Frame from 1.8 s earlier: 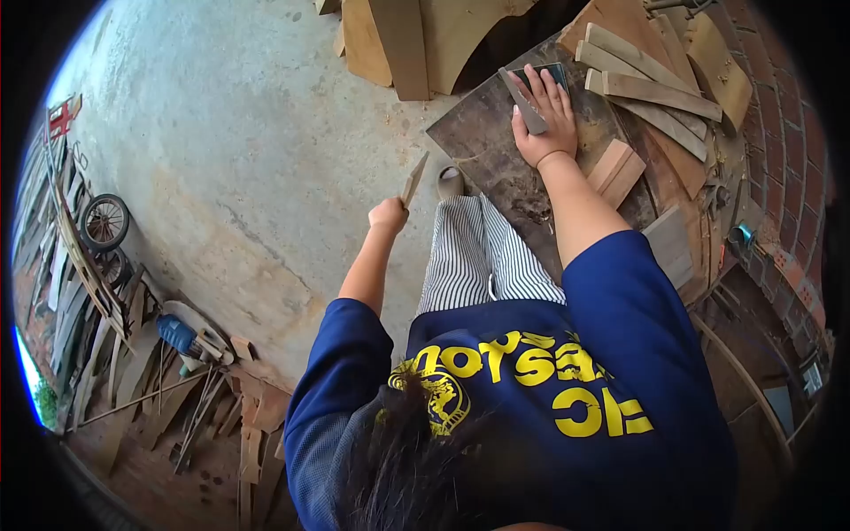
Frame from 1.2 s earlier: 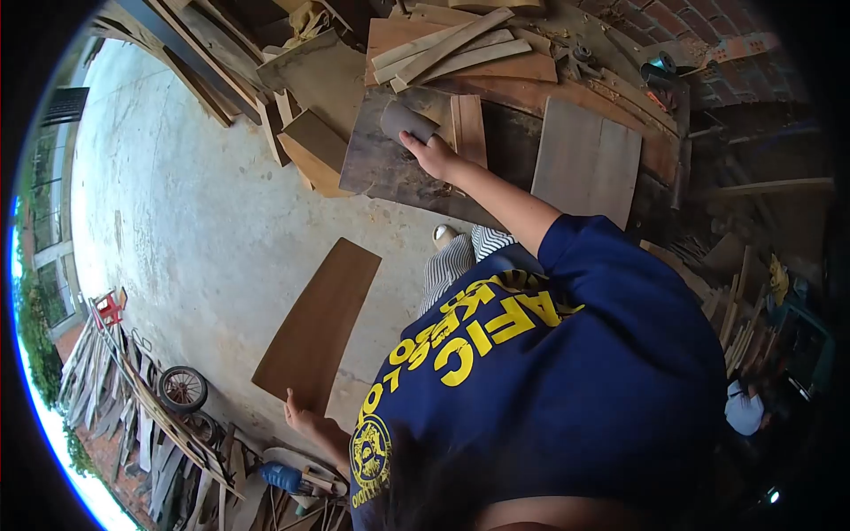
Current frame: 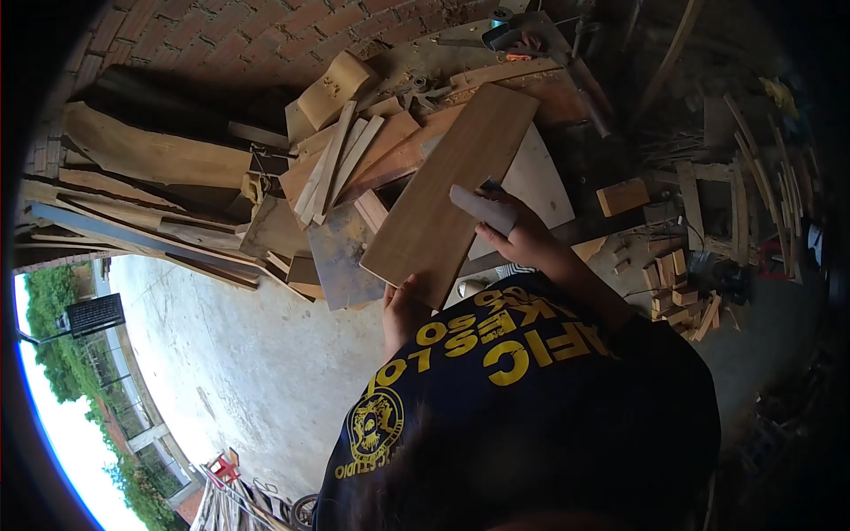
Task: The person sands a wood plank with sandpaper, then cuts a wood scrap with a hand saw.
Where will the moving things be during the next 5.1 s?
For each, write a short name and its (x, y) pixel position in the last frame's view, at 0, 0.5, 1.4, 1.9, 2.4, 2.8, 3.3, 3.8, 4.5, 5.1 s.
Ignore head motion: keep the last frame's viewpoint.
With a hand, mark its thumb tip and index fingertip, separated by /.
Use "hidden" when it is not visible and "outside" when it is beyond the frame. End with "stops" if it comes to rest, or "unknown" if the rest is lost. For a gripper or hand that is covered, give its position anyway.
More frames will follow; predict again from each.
folded gray sandpaper: (483, 208) (502, 103) (385, 194) (393, 213) (560, 145) (546, 182) (513, 131) (489, 151) (516, 185) (407, 217)
wide light-brown wood plank: (449, 190) (443, 196) (439, 183) (433, 176) (409, 195) (415, 203) (412, 208) (404, 212) (393, 215) (422, 202)
left hand: (411, 279)/(407, 258) (401, 286)/(406, 276) (349, 276)/(377, 262) (354, 264)/(378, 253) (357, 278)/(359, 270) (376, 285)/(370, 272) (375, 292)/(371, 271) (364, 285)/(364, 264) (360, 283)/(356, 258) (340, 294)/(372, 268)
right hand: (480, 229)/(477, 196) (495, 123)/(507, 117) (392, 208)/(389, 187) (400, 231)/(384, 210) (552, 146)/(560, 158) (537, 185)/(546, 192) (500, 145)/(506, 129) (484, 158)/(486, 136) (508, 197)/(506, 178) (414, 244)/(389, 219)

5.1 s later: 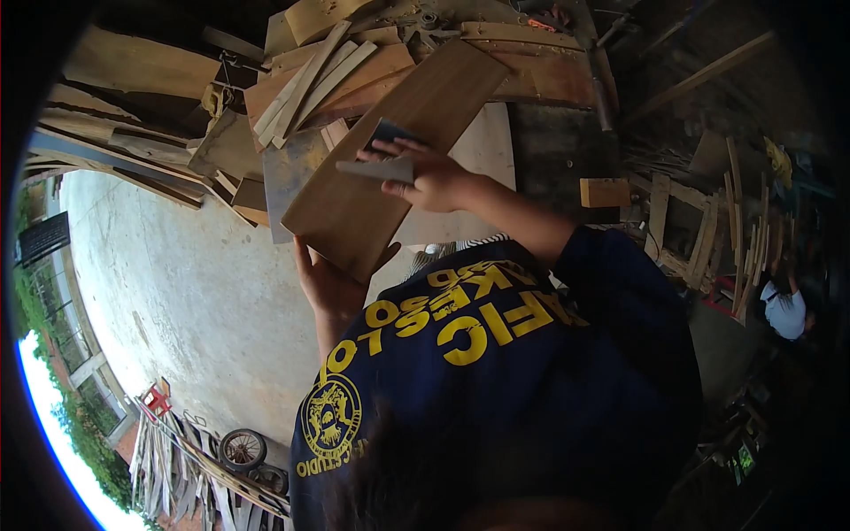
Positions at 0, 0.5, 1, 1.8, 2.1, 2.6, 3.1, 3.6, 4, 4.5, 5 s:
folded gray sandpaper: (382, 159) (359, 199) (333, 234) (450, 76) (506, 55) (531, 73) (407, 163) (373, 213) (413, 127) (513, 75) (354, 130)
wide light-brown wood plank: (405, 146) (401, 143) (410, 136) (401, 157) (391, 149) (415, 175) (420, 176) (416, 155) (406, 164) (403, 204) (229, 370)
left hand: (293, 237)/(332, 209) (287, 249)/(331, 215) (299, 254)/(339, 231) (304, 249)/(336, 235) (344, 248)/(324, 226) (330, 235)/(326, 224) (301, 235)/(325, 212) (280, 207)/(297, 189) (283, 206)/(306, 186) (294, 276)/(314, 251) (272, 468)/(260, 466)
right hand: (385, 190)/(363, 158) (367, 227)/(338, 199) (343, 261)/(316, 244) (447, 86)/(458, 82) (499, 56)/(504, 62) (531, 77)/(528, 77) (412, 189)/(411, 148) (385, 246)/(355, 218) (413, 147)/(405, 117) (507, 82)/(513, 86) (353, 149)/(359, 133)

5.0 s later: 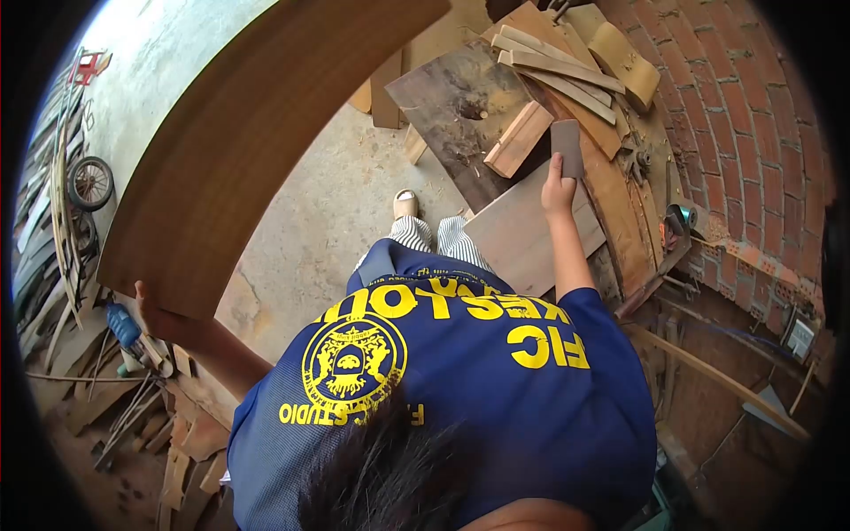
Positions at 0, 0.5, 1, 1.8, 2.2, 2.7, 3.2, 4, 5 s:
folded gray sandpaper: (567, 147) (458, 66) (464, 69) (462, 74) (462, 72) (472, 60) (566, 272) (583, 271) (601, 203)
wide light-brown wood plank: (239, 126) (289, 121) (358, 90) (401, 59) stops
long darker wood plank with rough grain: (416, 143) (416, 143) (416, 143) (439, 129) (389, 178) (249, 149) outside (548, 140) (467, 155)
left hand: (155, 284)/(138, 262) (286, 141)/(281, 132) (359, 107)/(343, 105) (421, 119)/(424, 112) (384, 158)/(381, 153) (270, 145)/(259, 137) (290, 39)/(191, 7) (536, 165)/(515, 74) (339, 140)/(382, 87)
right hand: (556, 155)/(558, 147) (445, 75)/(461, 56) (453, 78)/(460, 61) (453, 83)/(451, 62) (453, 79)/(458, 65) (461, 69)/(461, 78) (560, 276)/(548, 268) (580, 269)/(560, 264) (587, 202)/(606, 192)

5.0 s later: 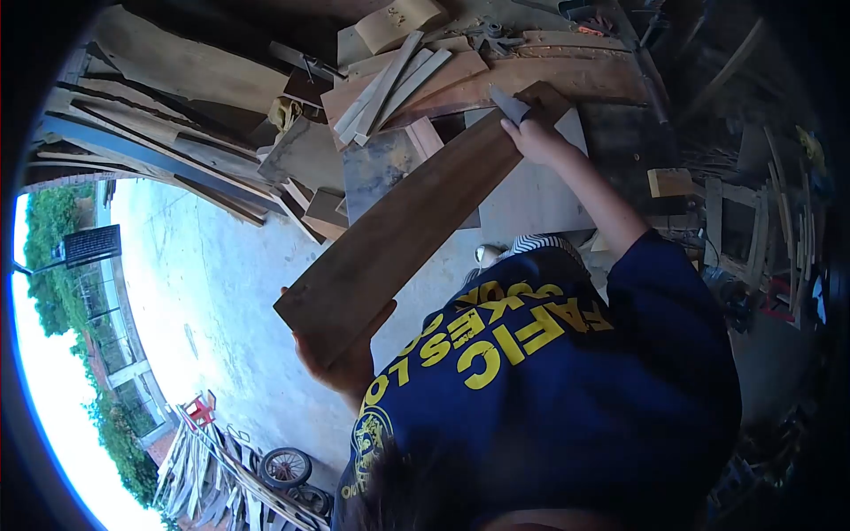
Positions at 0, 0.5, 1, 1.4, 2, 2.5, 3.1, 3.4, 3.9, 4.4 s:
folded gray sandpaper: (510, 105) (469, 124) (419, 206) (445, 182) (424, 231) (435, 167) (432, 166) (431, 176) (426, 231) (425, 261)
long darker wood plank with rough grain: (414, 219) (422, 223) (412, 223) (429, 217) (431, 192) (406, 214) (393, 231) (392, 237) (406, 230) (407, 244)
left hand: (291, 343)/(292, 292) (321, 337)/(320, 297) (337, 322)/(336, 287) (360, 319)/(359, 292) (366, 307)/(351, 276) (362, 298)/(361, 262) (362, 290)/(350, 255) (376, 287)/(354, 261) (380, 291)/(356, 267) (390, 295)/(365, 269)
right hand: (503, 121)/(501, 94) (467, 147)/(491, 165) (442, 216)/(410, 211) (464, 192)/(445, 187) (447, 238)/(419, 233) (456, 179)/(449, 163) (441, 193)/(434, 178) (450, 186)/(428, 176) (437, 249)/(426, 235) (432, 286)/(431, 263)

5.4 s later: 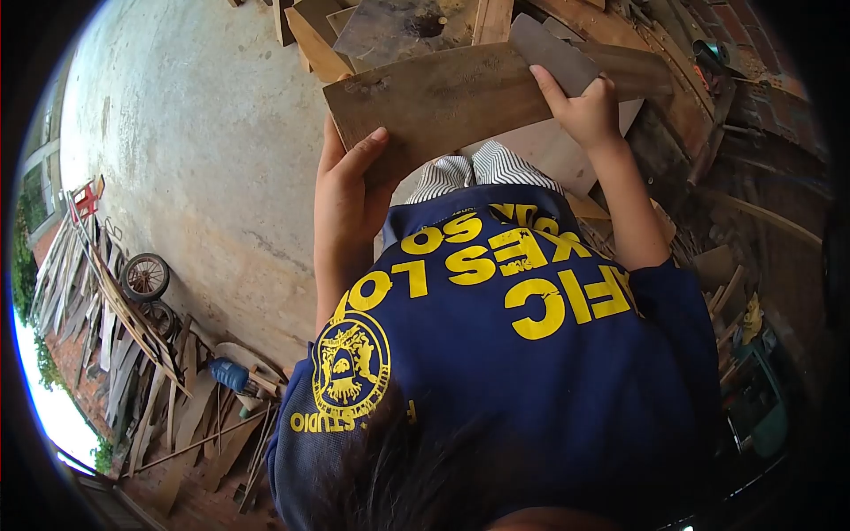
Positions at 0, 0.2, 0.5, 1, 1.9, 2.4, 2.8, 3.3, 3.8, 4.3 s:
folded gray sandpaper: (554, 56) (503, 90) (558, 57) (564, 42) (634, 69) (566, 65) (673, 95) (667, 68) (527, 91) (542, 76)
long darker wood plank with rough grain: (491, 93) (489, 92) (487, 94) (470, 97) (499, 98) (514, 79) (537, 77) (485, 65) (547, 79) (521, 82)
left hand: (380, 133)/(360, 92) (383, 133)/(367, 93) (381, 142)/(365, 94) (378, 142)/(360, 92) (364, 168)/(353, 95) (344, 160)/(328, 93) (277, 121)/(303, 64) (320, 129)/(336, 118) (351, 126)/(390, 98) (349, 127)/(396, 97)
right hand: (532, 75)/(545, 65) (490, 119)/(507, 102) (538, 80)/(552, 74) (551, 63)/(565, 64) (618, 69)/(631, 75) (560, 79)/(584, 82) (659, 91)/(663, 106) (654, 68)/(656, 63) (526, 117)/(526, 93) (545, 96)/(543, 81)

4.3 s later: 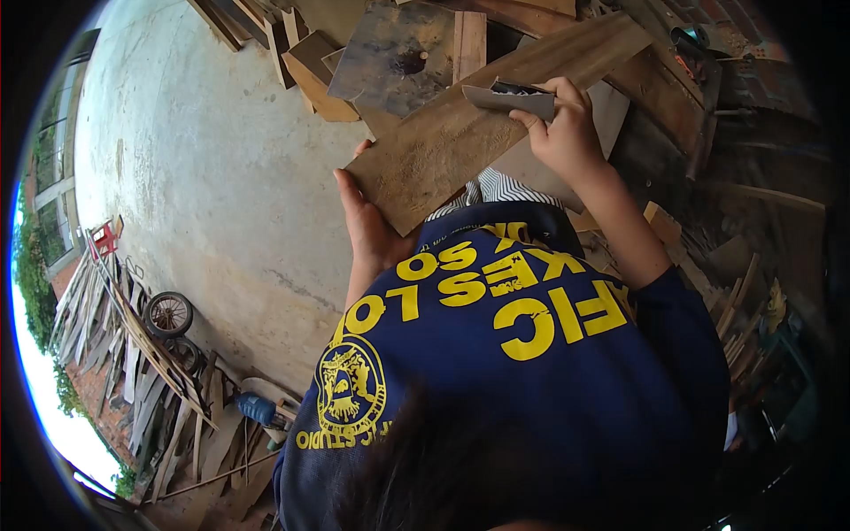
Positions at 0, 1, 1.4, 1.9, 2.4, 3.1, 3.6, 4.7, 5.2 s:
folded gray sandpaper: (510, 100) (579, 118) (543, 142) (535, 135) (536, 133) (571, 137) (564, 140) (604, 108) (451, 157)
long darker wood plank with rough grain: (489, 109) (484, 128) (479, 132) (478, 128) (480, 128) (415, 80) (436, 65) (423, 105) (418, 128)
left hand: (337, 173)/(377, 141) (405, 178)/(393, 147) (418, 190)/(390, 158) (417, 190)/(390, 156) (415, 190)/(391, 155) (370, 133)/(370, 88) (386, 83)/(375, 64) (255, 167)/(241, 145) (272, 178)/(305, 154)
right hand: (516, 118)/(512, 104) (558, 131)/(564, 123) (525, 156)/(531, 152) (517, 152)/(522, 150) (519, 152)/(526, 150) (558, 147)/(565, 156) (554, 142)/(562, 148) (602, 107)/(599, 109) (451, 174)/(460, 167)

